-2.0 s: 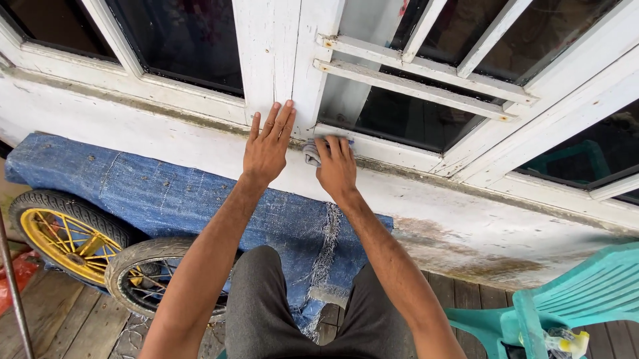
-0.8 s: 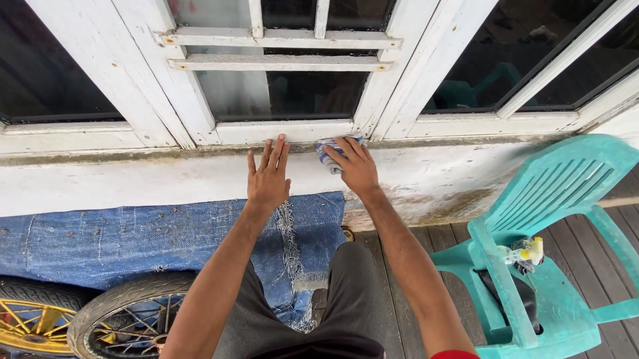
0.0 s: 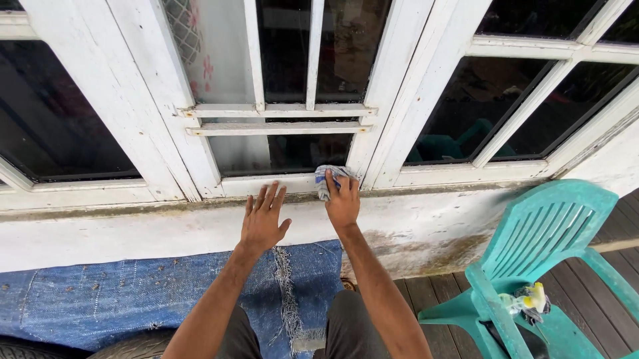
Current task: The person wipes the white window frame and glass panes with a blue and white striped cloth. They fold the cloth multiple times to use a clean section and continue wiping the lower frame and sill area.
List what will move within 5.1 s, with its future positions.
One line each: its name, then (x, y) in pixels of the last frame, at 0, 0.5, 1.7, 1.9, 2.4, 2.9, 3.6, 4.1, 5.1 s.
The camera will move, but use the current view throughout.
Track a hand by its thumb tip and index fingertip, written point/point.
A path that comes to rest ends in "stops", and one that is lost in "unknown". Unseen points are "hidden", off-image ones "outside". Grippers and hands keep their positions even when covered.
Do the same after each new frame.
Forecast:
blue and white striped cloth: (332, 181) (325, 150) (236, 155) (266, 155) (274, 153) (241, 161) (329, 152) (332, 151) (325, 152)
left hand: (290, 221)/(285, 187) (239, 182)/(221, 143) (208, 176)/(211, 165) (211, 175)/(215, 157) (203, 176)/(202, 148) (205, 176)/(203, 151) (238, 179)/(236, 156) (266, 167)/(263, 133) (273, 170)/(269, 133)
right hand: (335, 194)/(327, 171) (313, 152)/(332, 138) (241, 164)/(214, 151) (279, 155)/(247, 149) (254, 171)/(267, 138) (249, 162)/(222, 153) (318, 169)/(315, 144) (327, 169)/(316, 146) (319, 172)/(314, 151)

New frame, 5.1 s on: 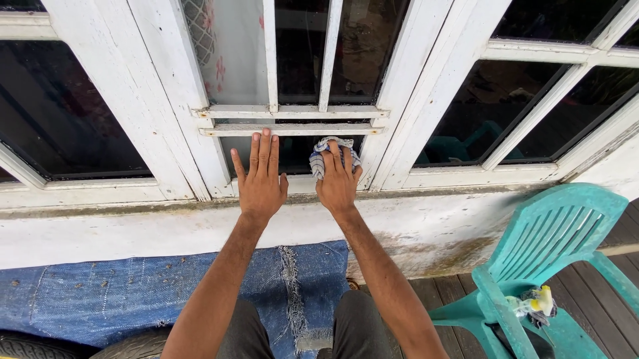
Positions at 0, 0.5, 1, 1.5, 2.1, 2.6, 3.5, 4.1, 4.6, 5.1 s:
blue and white striped cloth: (332, 156) (327, 154) (332, 156) (265, 157) (252, 163) (297, 182) (335, 183) (319, 155) (265, 157) (310, 153)
left hand: (281, 173)/(278, 136) (293, 177)/(277, 136) (225, 165)/(184, 127) (207, 171)/(189, 133) (200, 171)/(189, 135) (236, 217)/(224, 178) (267, 222)/(264, 187) (247, 186)/(234, 150) (245, 192)/(232, 148) (235, 191)/(228, 152)
right hand: (326, 175)/(321, 155) (322, 172)/(319, 151) (318, 158)/(345, 142) (251, 166)/(265, 140) (256, 180)/(230, 158) (302, 195)/(282, 177) (337, 192)/(318, 178) (307, 154)/(336, 138) (243, 172)/(231, 162) (313, 162)/(295, 149)

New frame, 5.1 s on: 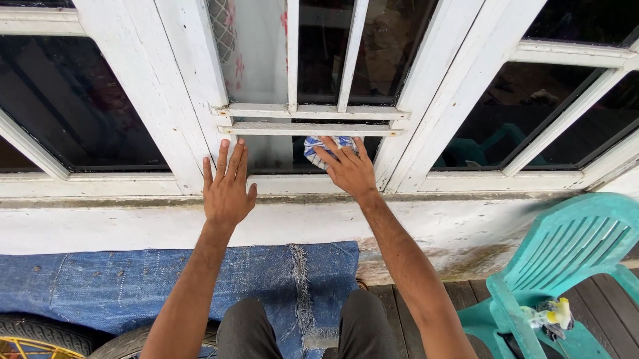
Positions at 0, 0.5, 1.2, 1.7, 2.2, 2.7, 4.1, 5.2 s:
blue and white striped cloth: (327, 150) (327, 150) (268, 153) (268, 153) (311, 172) (277, 143) (378, 131) (284, 143)
left hand: (252, 185)/(246, 146) (234, 187)/(223, 146) (224, 188)/(219, 145) (218, 192)/(218, 146) (214, 197)/(216, 149) (240, 175)/(229, 141) (343, 164)/(348, 125) (269, 156)/(261, 121)
right hand: (330, 159)/(313, 145) (304, 155)/(322, 138) (260, 164)/(241, 150) (256, 164)/(242, 155) (306, 180)/(291, 176) (284, 160)/(280, 145) (377, 149)/(381, 125) (288, 151)/(280, 122)

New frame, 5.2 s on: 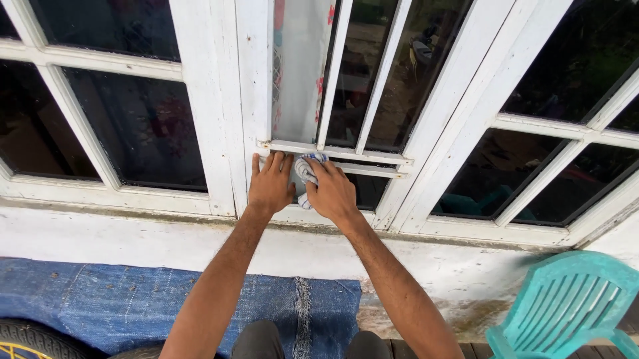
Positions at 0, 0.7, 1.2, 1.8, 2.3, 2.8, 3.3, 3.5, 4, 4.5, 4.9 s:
blue and white striped cloth: (310, 175) (280, 182) (283, 200) (321, 194) (353, 214) (338, 216) (357, 193) (330, 186) (295, 195) (368, 230) (333, 285)
left hand: (293, 186)/(290, 157) (258, 220)/(251, 192) (266, 238)/(261, 213) (294, 227)/(295, 197) (314, 225)/(321, 192) (309, 249)/(316, 214) (274, 201)/(261, 166) (254, 206)/(259, 169) (249, 209)/(258, 169) (275, 225)/(265, 193) (343, 280)/(327, 271)
right hand: (312, 181)/(308, 158) (282, 199)/(277, 177) (280, 204)/(270, 196) (330, 201)/(310, 190) (341, 230)/(349, 206) (328, 229)/(328, 203) (361, 192)/(381, 188) (321, 185)/(337, 178) (288, 207)/(276, 199) (368, 241)/(359, 232) (344, 283)/(347, 267)

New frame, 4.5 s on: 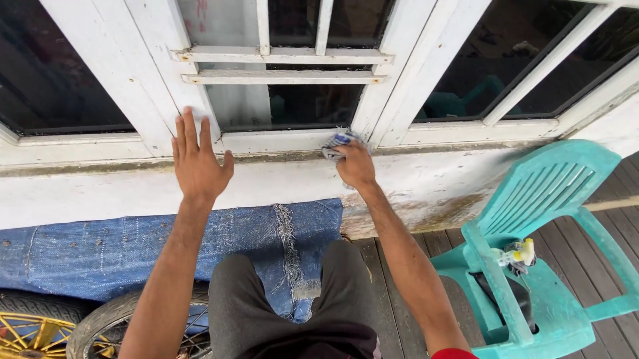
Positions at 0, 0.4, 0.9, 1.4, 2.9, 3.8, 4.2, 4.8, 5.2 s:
blue and white striped cloth: (341, 145) (308, 211) (306, 197) (292, 197) (255, 235) (265, 221) (275, 225) (274, 213) (278, 225)
left hand: (228, 156)/(205, 118) (317, 207)/(300, 197) (285, 202)/(281, 197) (234, 198)/(251, 197) (211, 222)/(220, 225) (268, 229)/(270, 213) (267, 236)/(270, 225) (267, 231)/(272, 221) (222, 217)/(229, 216)
right hand: (343, 157)/(332, 147) (319, 207)/(321, 189) (318, 200)/(319, 197) (305, 200)/(304, 192) (285, 196)/(289, 189) (266, 236)/(265, 215) (297, 211)/(294, 213) (264, 242)/(275, 224) (317, 200)/(317, 195)

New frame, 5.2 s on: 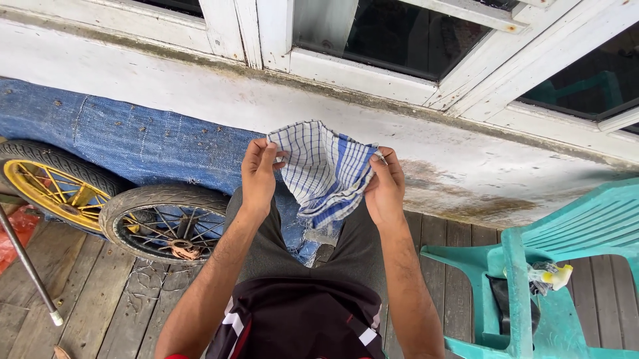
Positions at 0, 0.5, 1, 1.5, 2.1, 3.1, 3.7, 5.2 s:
blue and white striped cloth: (324, 172) (345, 186) (300, 166) (288, 176) (267, 183) (314, 174) (309, 159) (280, 151)
left hand: (271, 144)/(277, 146) (344, 175)/(340, 166) (303, 141)/(295, 164) (279, 143)/(282, 161) (265, 133)/(276, 147) (277, 186)/(283, 160) (272, 170)/(277, 150) (246, 138)/(260, 112)
right hand: (374, 159)/(376, 154) (354, 159)/(357, 148) (309, 197)/(343, 163) (346, 163)/(340, 168) (304, 188)/(292, 175) (351, 169)/(373, 140) (361, 170)/(372, 150) (321, 163)/(320, 160)

